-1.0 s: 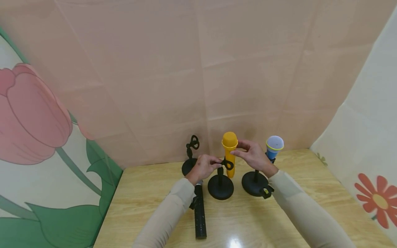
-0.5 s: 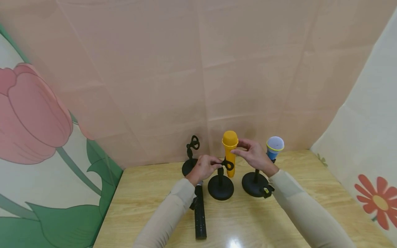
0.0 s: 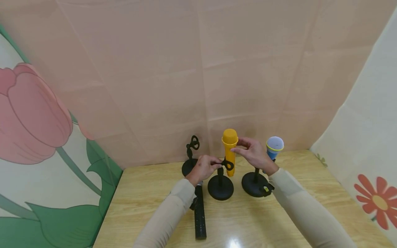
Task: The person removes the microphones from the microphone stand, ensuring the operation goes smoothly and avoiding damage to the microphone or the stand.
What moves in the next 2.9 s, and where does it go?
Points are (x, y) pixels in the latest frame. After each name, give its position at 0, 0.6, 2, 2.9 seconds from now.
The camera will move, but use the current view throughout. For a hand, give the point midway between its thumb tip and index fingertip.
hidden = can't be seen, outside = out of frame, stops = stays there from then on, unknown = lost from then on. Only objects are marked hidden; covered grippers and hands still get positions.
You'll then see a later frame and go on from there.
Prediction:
yellow toy microphone: (230, 152) (230, 149) (231, 141) (240, 132)
right hand: (238, 145) (238, 142) (239, 133) (251, 122)

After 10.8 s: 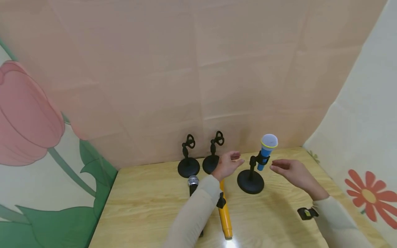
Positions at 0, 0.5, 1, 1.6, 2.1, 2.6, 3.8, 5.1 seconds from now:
left hand: (251, 157) (261, 157) (263, 157) (262, 159) stops
right hand: (278, 165) (281, 151) (277, 150) (274, 150) (273, 150) stops

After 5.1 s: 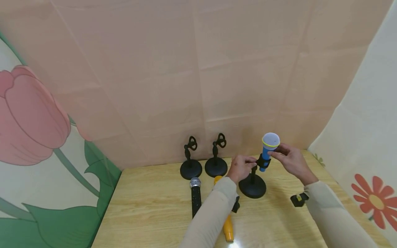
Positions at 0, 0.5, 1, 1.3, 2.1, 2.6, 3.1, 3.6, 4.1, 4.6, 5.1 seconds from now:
blue toy microphone: (267, 152) (268, 151) (268, 149) (269, 147) (271, 143) (273, 140) (275, 139) (278, 142) (278, 150) (275, 161) (270, 174)
black microphone stand with open clip: (253, 176) (253, 176) (253, 176) (253, 176) (253, 176) (253, 176) (253, 176) (253, 176) (252, 173) (249, 171) (247, 168)
left hand: (265, 163) (265, 163) (265, 163) (265, 163) (265, 163) (265, 163) (265, 163) (265, 163) (263, 161) (260, 159) (258, 156)
right hand: (276, 150) (277, 148) (278, 147) (278, 146) (281, 142) (283, 139) (287, 137) (289, 141) (288, 150) (285, 160) (279, 172)

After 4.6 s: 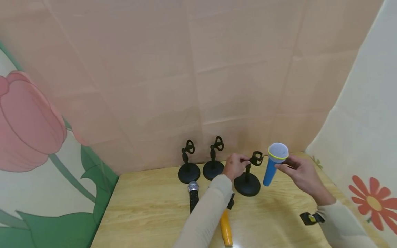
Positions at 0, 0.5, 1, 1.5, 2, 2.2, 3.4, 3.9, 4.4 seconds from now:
blue toy microphone: (273, 164) (268, 177) (262, 189) (258, 195) (253, 203) (252, 206) (251, 208) (249, 207) hidden
black microphone stand with open clip: (247, 174) (246, 171) (246, 169) (245, 166) (243, 161) (242, 160) stops
left hand: (258, 161) (256, 159) (256, 157) (255, 154) (252, 151) (252, 151) (247, 163) (236, 171) unknown
right hand: (283, 162) (277, 175) (271, 183) (266, 188) (259, 194) (257, 197) (254, 199) (253, 198) unknown

